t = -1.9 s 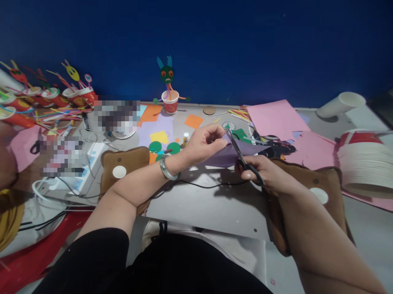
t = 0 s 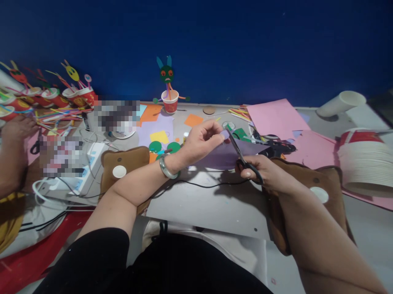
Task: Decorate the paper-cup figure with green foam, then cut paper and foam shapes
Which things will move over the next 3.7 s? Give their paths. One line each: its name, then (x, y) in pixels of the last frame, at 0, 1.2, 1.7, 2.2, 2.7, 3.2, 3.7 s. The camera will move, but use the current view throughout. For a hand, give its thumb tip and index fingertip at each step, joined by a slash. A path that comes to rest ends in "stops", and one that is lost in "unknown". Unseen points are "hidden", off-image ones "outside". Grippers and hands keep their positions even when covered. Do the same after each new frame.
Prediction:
black-handled scissors: (241, 156) (286, 131) (266, 135) (251, 137) (246, 142) (231, 149) (228, 153)
lavender paper sheet: (228, 156) (205, 218) (222, 202) stops
small lavender paper cutout: hidden hidden hidden (218, 143) (207, 150) (209, 155) (213, 164)
left hand: (234, 133)/(220, 138) (223, 185)/(219, 186) (228, 168)/(227, 171) (218, 144)/(212, 145) (207, 150)/(203, 152) (210, 155)/(205, 158) (214, 163)/(210, 165)
right hand: (239, 173)/(248, 173) (272, 129)/(264, 145) (244, 138)/(254, 149) (231, 144)/(247, 153) (226, 150)/(231, 155) (214, 160)/(219, 160) (210, 164)/(217, 164)

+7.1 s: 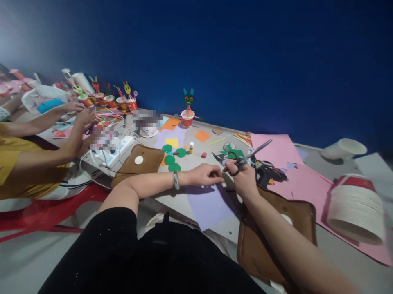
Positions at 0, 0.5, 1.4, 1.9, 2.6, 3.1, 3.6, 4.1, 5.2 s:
black-handled scissors: (247, 158) (228, 157) (229, 158) (219, 160) (213, 166) (211, 169) stops
small lavender paper cutout: hidden (212, 161) (210, 164) (206, 156) (203, 153) (204, 155) stops
left hand: (225, 182)/(218, 179) (217, 163)/(212, 165) (213, 162)/(207, 166) (210, 156)/(203, 160) (208, 152)/(204, 154) (210, 153)/(204, 160) (210, 155)/(202, 160) stops
right hand: (225, 160)/(227, 166) (210, 161)/(217, 165) (211, 160)/(212, 166) (204, 167)/(211, 173) (204, 174)/(211, 179) (203, 176)/(209, 181) (203, 175)/(210, 181) stops

